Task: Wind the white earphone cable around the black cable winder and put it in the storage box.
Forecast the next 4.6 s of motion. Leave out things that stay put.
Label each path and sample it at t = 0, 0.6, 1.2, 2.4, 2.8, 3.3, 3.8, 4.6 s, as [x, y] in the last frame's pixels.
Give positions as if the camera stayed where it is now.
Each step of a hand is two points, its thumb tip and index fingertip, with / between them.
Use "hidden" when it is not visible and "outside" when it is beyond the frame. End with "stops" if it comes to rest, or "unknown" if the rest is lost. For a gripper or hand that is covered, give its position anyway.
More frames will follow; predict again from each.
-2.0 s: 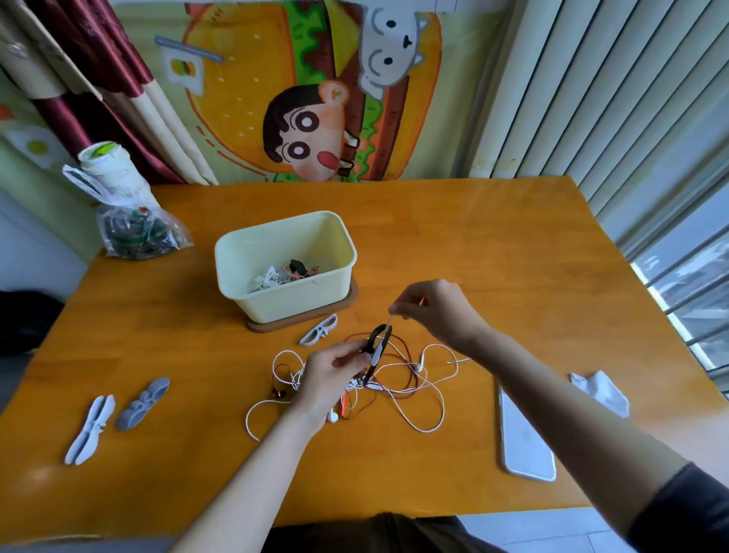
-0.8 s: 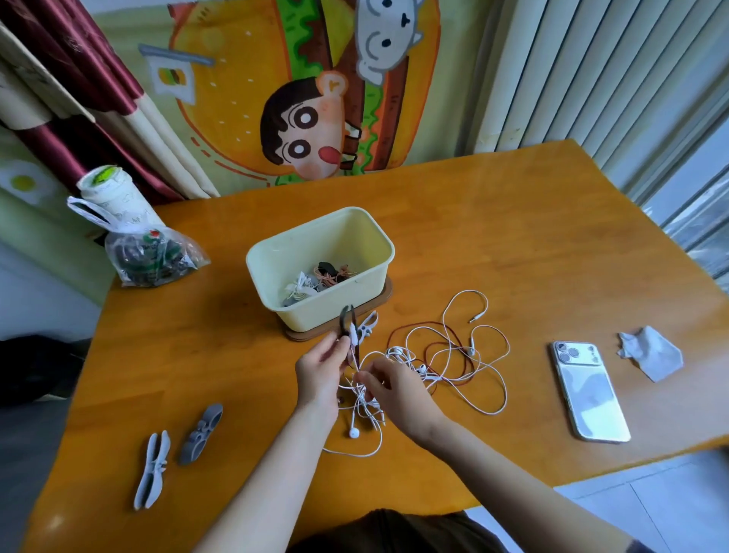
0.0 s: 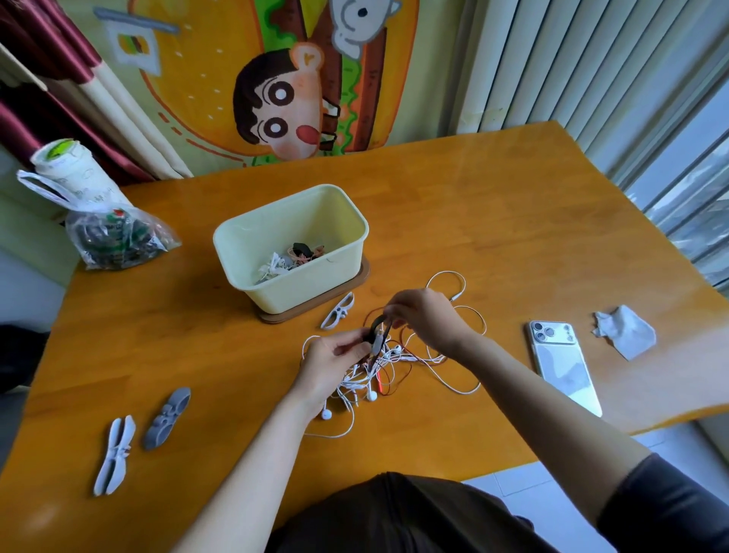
black cable winder: [377, 341] [339, 293] [346, 318] [348, 297] [349, 312] [370, 338] [365, 337] [344, 296]
white earphones: [379, 341] [341, 295] [350, 320] [349, 299] [354, 314] [372, 338] [365, 340] [344, 297]
left hand: [371, 344]/[377, 325] [337, 299]/[339, 284] [341, 323]/[341, 307] [344, 305]/[344, 287] [342, 318]/[343, 299] [362, 341]/[364, 322] [357, 346]/[363, 326] [340, 301]/[346, 280]
right hand: [387, 304]/[385, 319] [368, 336]/[365, 361] [356, 338]/[355, 357] [367, 331]/[361, 353] [359, 330]/[352, 347] [385, 294]/[383, 310] [375, 292]/[373, 308] [357, 317]/[355, 339]

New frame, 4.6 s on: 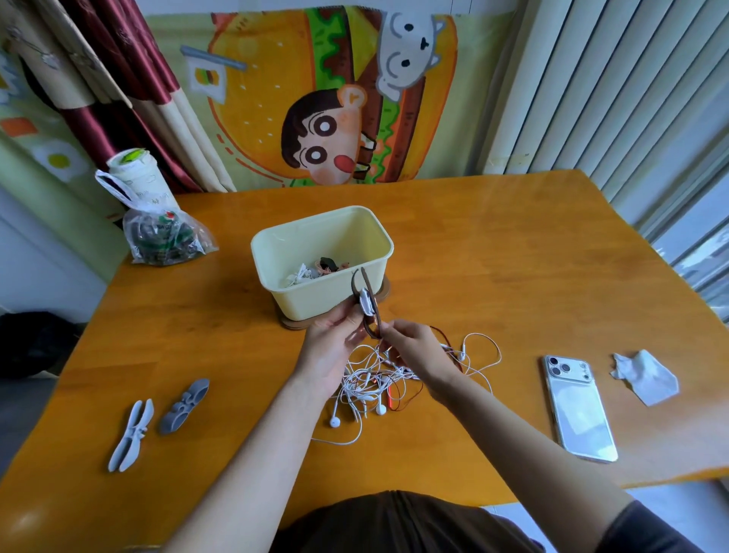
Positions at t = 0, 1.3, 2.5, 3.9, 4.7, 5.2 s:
black cable winder: [367, 302] [382, 345] [347, 306] [345, 311] [384, 358] [388, 366]
white earphones: [367, 303] [385, 348] [347, 307] [345, 312] [387, 362] [390, 365]
left hand: [363, 305]/[370, 287] [373, 348]/[380, 325] [342, 312]/[341, 302] [344, 320]/[341, 305] [377, 360]/[385, 341] [381, 365]/[391, 348]
right hand: [377, 324]/[373, 344] [401, 305]/[408, 315] [375, 346]/[365, 356] [384, 365]/[383, 385] [406, 323]/[399, 343] [410, 323]/[405, 336]

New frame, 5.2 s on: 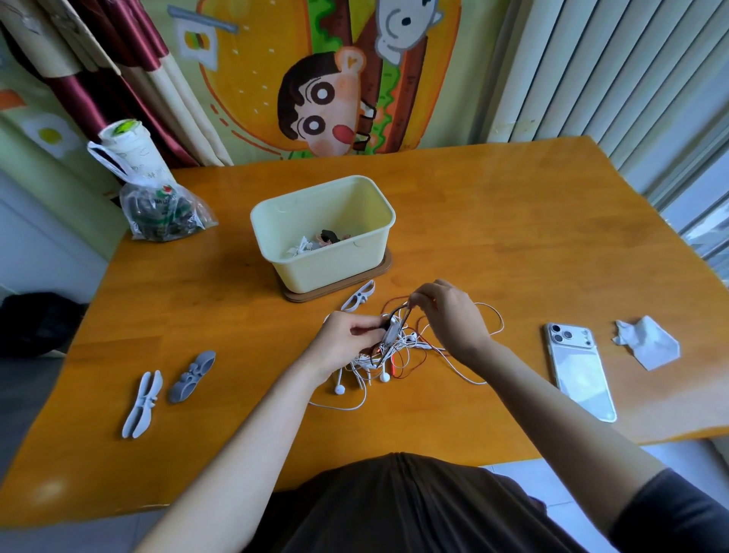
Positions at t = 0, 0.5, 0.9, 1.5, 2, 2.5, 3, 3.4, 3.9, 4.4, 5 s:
black cable winder: [391, 333] [370, 289] [376, 318] [390, 328] [377, 311] [378, 309] [383, 311] [379, 311] stops
white earphones: [393, 332] [370, 289] [380, 322] [394, 316] [390, 301] [382, 309] [388, 309] [384, 310] [381, 308] [384, 314] [388, 315]
left hand: [384, 332]/[394, 315] [366, 296]/[371, 280] [367, 319]/[369, 303] [393, 322]/[379, 277] [382, 309]/[384, 305] [376, 303]/[374, 300] [383, 305]/[392, 305] [370, 303]/[382, 304] [366, 301]/[378, 302] [370, 306]/[380, 299] [372, 306]/[385, 300]
right hand: [413, 290]/[408, 304] [390, 333]/[386, 354] [384, 335]/[379, 341] [404, 310]/[408, 316] [388, 310]/[390, 309] [398, 302]/[390, 300] [398, 302]/[400, 300] [388, 304]/[392, 302] [387, 303]/[391, 304] [390, 309]/[394, 315] [387, 303]/[390, 306]

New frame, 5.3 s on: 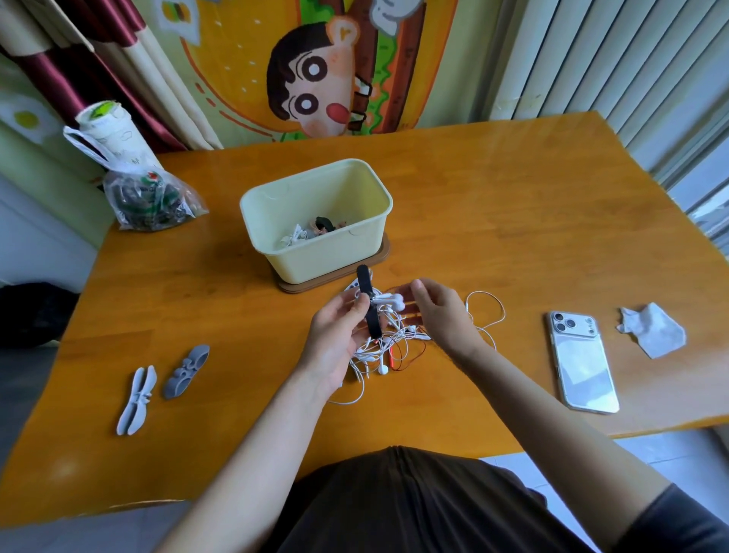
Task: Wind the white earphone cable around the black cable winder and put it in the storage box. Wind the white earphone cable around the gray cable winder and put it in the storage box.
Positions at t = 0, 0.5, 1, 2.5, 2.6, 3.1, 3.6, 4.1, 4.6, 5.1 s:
black cable winder: [369, 301] [342, 264] [325, 189] [321, 223] stops
white earphones: [385, 301] [356, 267] [333, 186] [329, 227] stops
tangle of white and red earphones: [379, 347] [379, 347] [379, 347] [361, 351] [357, 352] [394, 300] [422, 300] [436, 300] [403, 316] [427, 328]
left hand: [368, 298]/[374, 291] [340, 260]/[340, 253] [295, 209]/[298, 207] [327, 312]/[329, 322] [329, 296]/[334, 304] [326, 286]/[331, 305] [275, 214]/[291, 218] [299, 270]/[302, 266] [351, 254]/[367, 269] [287, 264]/[293, 252]
right hand: [412, 281]/[395, 295] [344, 294]/[350, 287] [330, 208]/[337, 215] [344, 313]/[338, 295] [338, 316]/[339, 315] [380, 223]/[371, 236] [413, 208]/[410, 236] [420, 224]/[424, 224] [378, 270]/[392, 282] [418, 289]/[421, 299]

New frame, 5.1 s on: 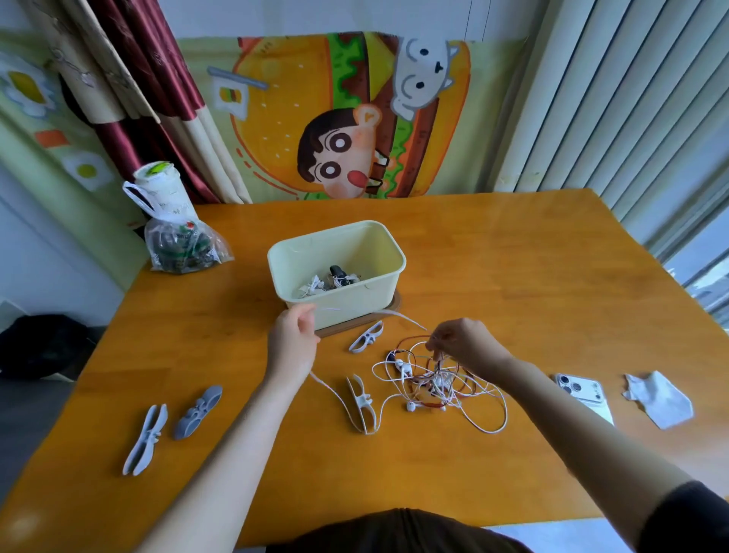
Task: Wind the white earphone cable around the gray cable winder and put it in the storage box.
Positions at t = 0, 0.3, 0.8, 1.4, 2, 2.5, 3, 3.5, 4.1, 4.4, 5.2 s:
tangle of white and red earphones: [435, 382] [418, 368] [410, 376] [418, 391] [385, 358] [387, 357] [389, 366] [392, 392] [391, 397] [413, 384] [422, 354]
left hand: [309, 312]/[315, 301] [395, 336]/[396, 338] [380, 383]/[375, 389] [409, 364]/[420, 377] [379, 314]/[394, 312] [378, 327]/[381, 318] [380, 339]/[359, 324] [371, 377]/[381, 371] [371, 312]/[383, 335] [334, 284]/[350, 302] [409, 304]/[412, 310]
right hand: [429, 343]/[430, 353] [402, 320]/[410, 330] [440, 269]/[445, 283] [425, 252]/[429, 268] [381, 320]/[375, 325] [379, 329]/[381, 331] [384, 318]/[383, 322] [410, 307]/[398, 319] [393, 320]/[397, 325] [430, 342]/[434, 355] [405, 267]/[404, 279]

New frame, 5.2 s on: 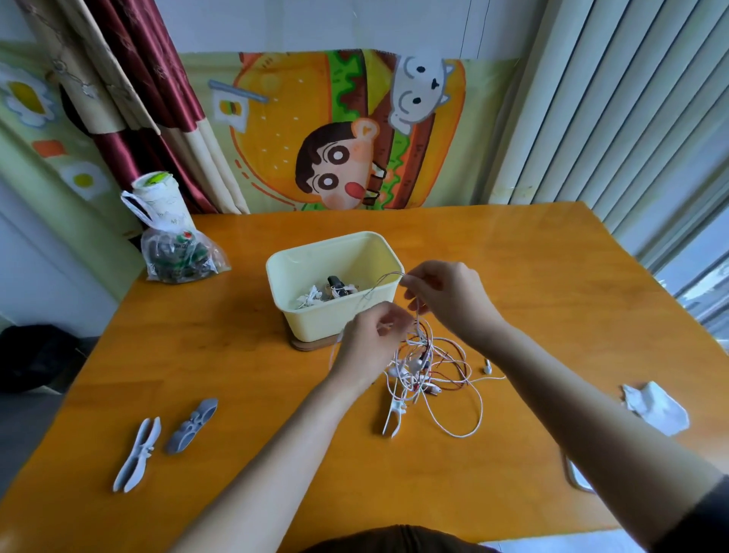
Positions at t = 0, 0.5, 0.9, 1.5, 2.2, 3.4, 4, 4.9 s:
tangle of white and red earphones: [424, 365] [411, 366] [416, 370] [389, 359] [395, 360] [384, 358] [381, 362] [382, 369]
left hand: [410, 315]/[414, 321] [370, 350]/[371, 360] [403, 346]/[409, 343] [376, 322]/[375, 337] [368, 321]/[370, 328] [358, 322]/[364, 328] [357, 324]/[360, 333] [371, 337]/[375, 348]
right hand: [407, 278]/[405, 290] [416, 271]/[413, 284] [398, 279]/[395, 291] [380, 338]/[399, 350] [404, 334]/[407, 331] [381, 336]/[380, 338] [382, 335]/[377, 345] [381, 339]/[381, 336]

